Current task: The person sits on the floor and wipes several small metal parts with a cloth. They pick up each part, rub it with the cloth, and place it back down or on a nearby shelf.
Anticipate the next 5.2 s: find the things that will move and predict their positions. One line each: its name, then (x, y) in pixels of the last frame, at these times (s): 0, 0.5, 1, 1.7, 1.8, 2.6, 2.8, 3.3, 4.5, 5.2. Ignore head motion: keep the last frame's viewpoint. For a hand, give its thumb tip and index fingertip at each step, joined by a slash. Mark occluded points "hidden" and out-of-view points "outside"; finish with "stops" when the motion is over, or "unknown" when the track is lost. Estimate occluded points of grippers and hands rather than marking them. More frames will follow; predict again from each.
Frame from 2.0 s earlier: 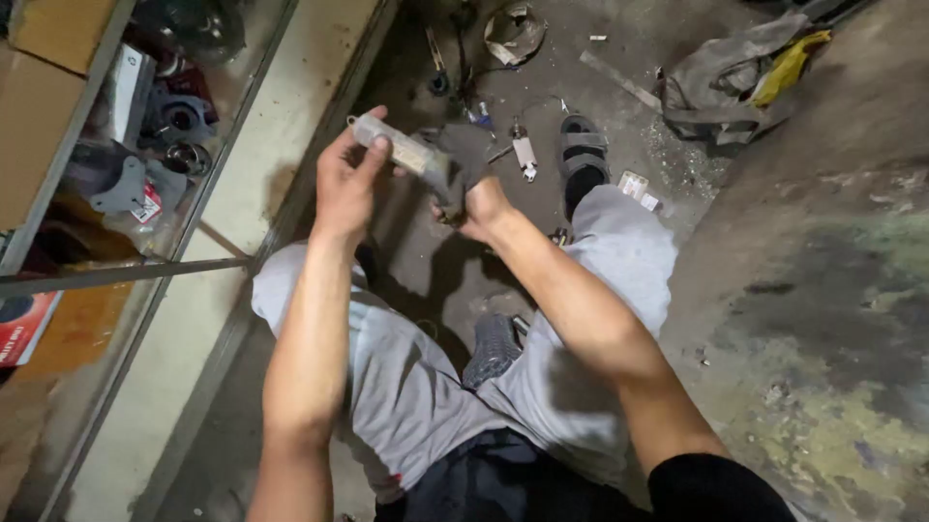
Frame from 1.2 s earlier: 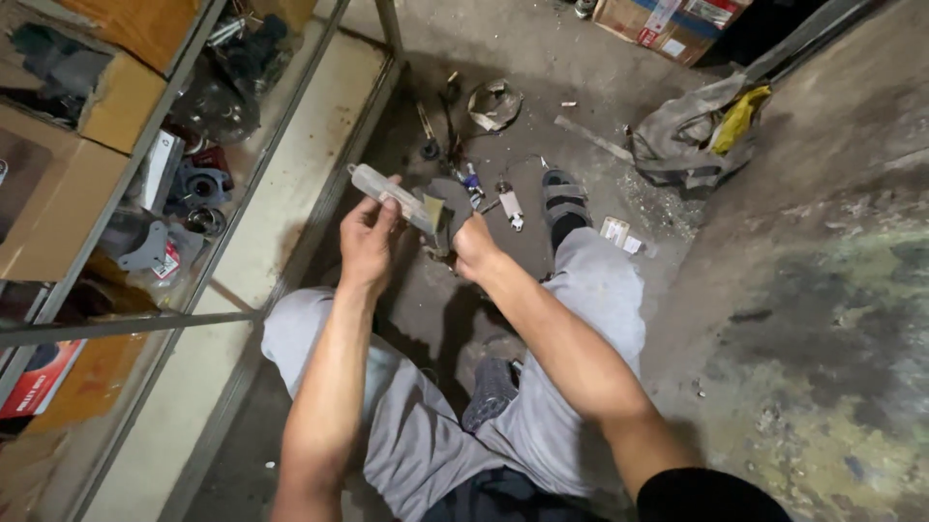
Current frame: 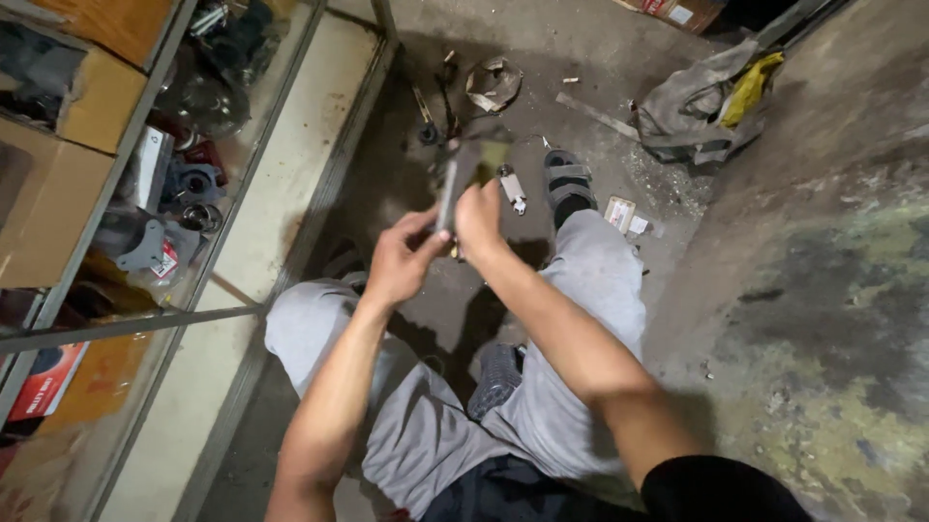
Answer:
translucent plastic case with label: (449, 196) (448, 205) (442, 216) (451, 211) (450, 205) (429, 243) (426, 243) (418, 242) (447, 227) (470, 213)
olive green and grey cloth: (479, 162) (474, 153) (466, 156) (475, 148) (490, 147) (413, 164) (389, 182) (390, 186) (432, 186) (512, 150)
left hand: (442, 234)/(439, 205) (434, 224)/(435, 206) (431, 222)/(445, 207) (447, 228)/(454, 225) (431, 216)/(449, 230) (416, 205)/(437, 228) (403, 203)/(425, 224) (397, 195)/(424, 216) (466, 243)/(436, 241) (450, 247)/(447, 226)
right hand: (455, 174)/(434, 173) (470, 137)/(448, 147) (476, 140)/(453, 144) (479, 137)/(453, 158) (496, 132)/(465, 145) (418, 183)/(450, 114) (387, 364)/(327, 295) (389, 436)/(356, 351) (456, 189)/(434, 206) (540, 128)/(499, 127)

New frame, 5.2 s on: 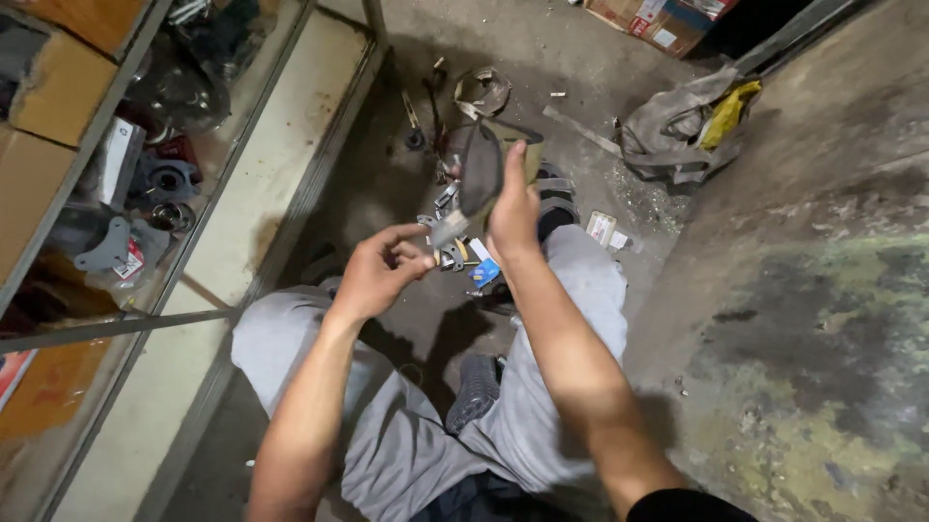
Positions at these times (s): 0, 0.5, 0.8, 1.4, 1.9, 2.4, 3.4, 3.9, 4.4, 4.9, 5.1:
translucent plastic case with label: (450, 228) (465, 238) (460, 224) (425, 202) (424, 200) (427, 178) (378, 220) (405, 214) (414, 173) (441, 174) (460, 198)
olive green and grey cloth: (493, 165) (493, 177) (533, 158) (454, 173) (433, 190) (437, 193) (434, 203) (458, 184) (425, 207) (424, 199) (451, 194)
left hand: (429, 261)/(426, 240) (450, 255)/(447, 238) (443, 261)/(446, 250) (421, 235)/(419, 226) (422, 237)/(414, 222) (400, 236)/(395, 220) (336, 203)/(346, 231) (367, 207)/(374, 208) (375, 211)/(380, 212) (408, 225)/(415, 232) (425, 231)/(435, 249)
right hand: (522, 145)/(481, 141) (531, 159)/(482, 163) (567, 149)/(530, 141) (482, 190)/(433, 172) (440, 202)/(426, 187) (419, 220)/(418, 206) (427, 216)/(428, 217) (453, 189)/(447, 197) (411, 233)/(395, 223) (449, 190)/(413, 214) (491, 179)/(441, 181)

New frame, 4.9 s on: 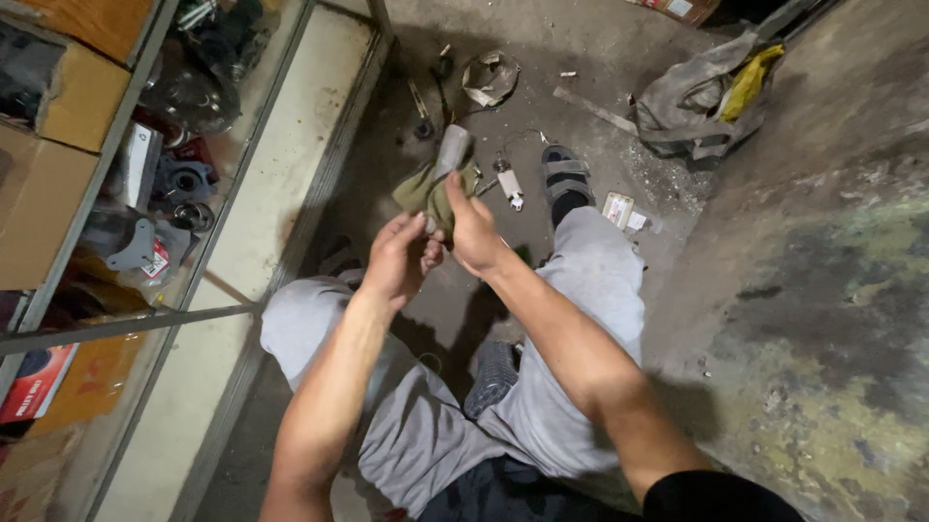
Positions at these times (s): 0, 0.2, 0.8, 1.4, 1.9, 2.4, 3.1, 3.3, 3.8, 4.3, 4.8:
translucent plastic case with label: (447, 162) (466, 185) (466, 201) (411, 209) (402, 207) (403, 222) (376, 176) (396, 161) (427, 206) (453, 244) (421, 245)
olive green and grey cloth: (431, 188) (458, 181) (501, 150) (469, 175) (451, 205) (467, 172) (415, 223) (423, 211) (440, 194) (498, 164) (471, 180)
left hand: (416, 215)/(424, 222) (433, 220)/(443, 238) (430, 224)/(450, 257) (374, 207)/(388, 242) (425, 225)/(403, 192) (422, 230)/(398, 207) (393, 204)/(377, 204) (407, 211)/(398, 194) (432, 235)/(411, 204) (429, 253)/(416, 233) (405, 251)/(396, 229)
right hand: (455, 177)/(421, 204) (496, 164)/(447, 169) (511, 142)/(502, 169) (509, 139)/(465, 137) (451, 176)/(431, 197) (463, 162)/(470, 192) (428, 216)/(403, 203) (430, 203)/(412, 199) (456, 177)/(436, 175) (521, 140)/(484, 148) (461, 184)/(437, 196)

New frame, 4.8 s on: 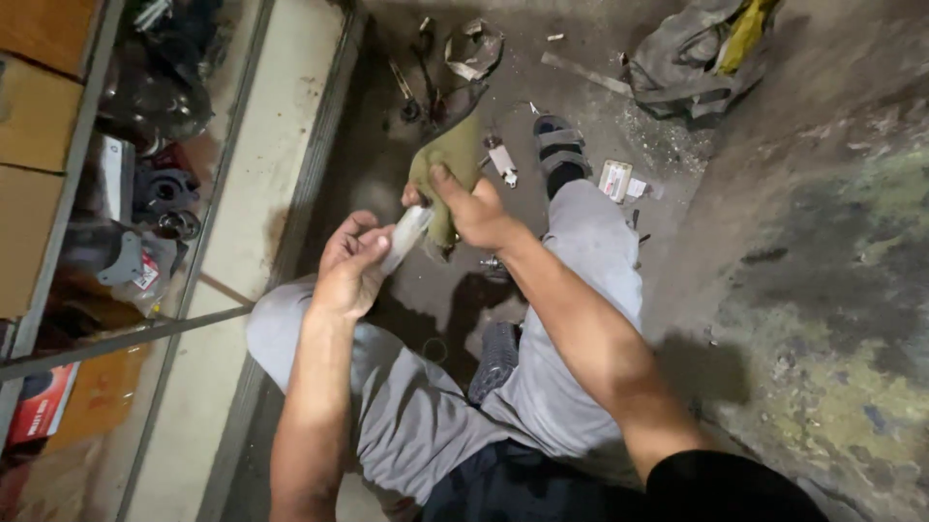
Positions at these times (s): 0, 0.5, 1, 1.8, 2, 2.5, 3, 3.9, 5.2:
translucent plastic case with label: (405, 238) (435, 220) (385, 191) (389, 197) (385, 200) (383, 203) (399, 188) (339, 196) (411, 224)
olive green and grey cloth: (447, 167) (498, 132) (417, 186) (412, 194) (406, 194) (423, 190) (417, 252) (404, 214) (461, 156)
left hand: (389, 246)/(378, 223) (424, 246)/(437, 234) (387, 212)/(387, 193) (389, 212)/(385, 197) (383, 210)/(379, 195) (361, 214)/(349, 202) (389, 204)/(395, 209) (338, 198)/(352, 197) (389, 241)/(408, 245)
right hand: (435, 172)/(414, 186) (479, 127)/(489, 124) (426, 162)/(409, 155) (416, 182)/(406, 178) (410, 189)/(404, 182) (431, 163)/(420, 162) (421, 206)/(409, 197) (392, 212)/(387, 192) (439, 138)/(442, 129)

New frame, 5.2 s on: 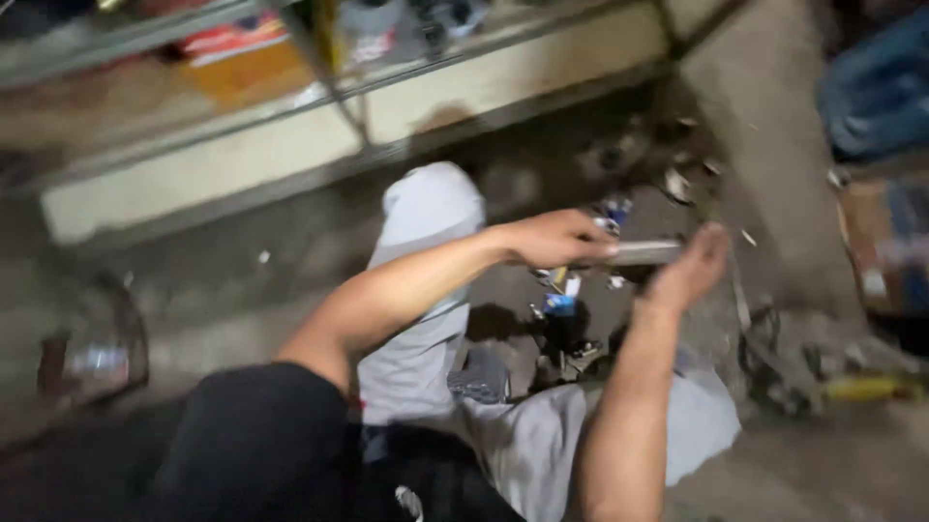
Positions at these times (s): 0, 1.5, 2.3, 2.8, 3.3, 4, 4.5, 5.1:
olive green and grey cloth: (703, 249) (642, 245) (742, 262) hidden hidden (740, 316) (788, 300) (766, 175)
curved silver metal plate: hidden hidden hidden hidden hidden hidden (569, 223) (727, 165)
left hand: (614, 244)/(609, 257) (128, 131)/(110, 114) (283, 140)/(268, 106) (536, 143)/(529, 120) unknown
right hand: (716, 226)/(712, 218) (658, 214)/(649, 214) (784, 250)/(772, 228) unknown

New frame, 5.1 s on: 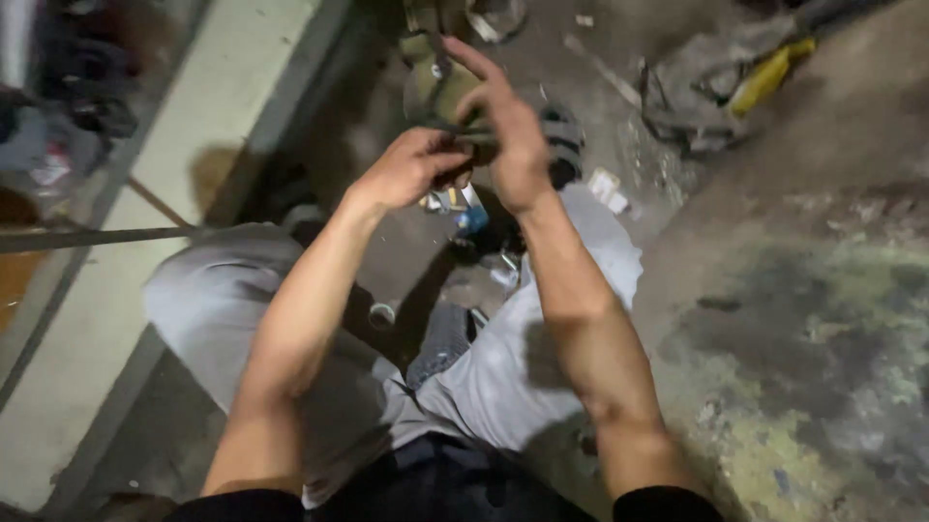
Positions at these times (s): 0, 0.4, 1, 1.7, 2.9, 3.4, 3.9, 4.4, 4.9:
olive green and grey cloth: (443, 90) (398, 110) (415, 114) (424, 120) (487, 114) (411, 117) (405, 141) (405, 129) (395, 137)
curved silver metal plate: (438, 80) (401, 142) (430, 124) (404, 158) (395, 131) (393, 148) (393, 162) (384, 155) (390, 122)
left hand: (467, 150)/(466, 168) (419, 183)/(410, 185) (413, 163)/(409, 198) (423, 145)/(420, 175) (372, 134)/(386, 146) (379, 128)/(398, 138) (379, 130)/(405, 170) (375, 133)/(390, 143) (374, 141)/(372, 123)
right hand: (474, 105)/(470, 105) (437, 101)/(408, 95) (434, 104)/(412, 105) (465, 78)/(425, 89) (527, 65)/(486, 75) (420, 131)/(404, 120) (400, 125)/(408, 119) (408, 140)/(398, 140) (397, 153)/(396, 136)

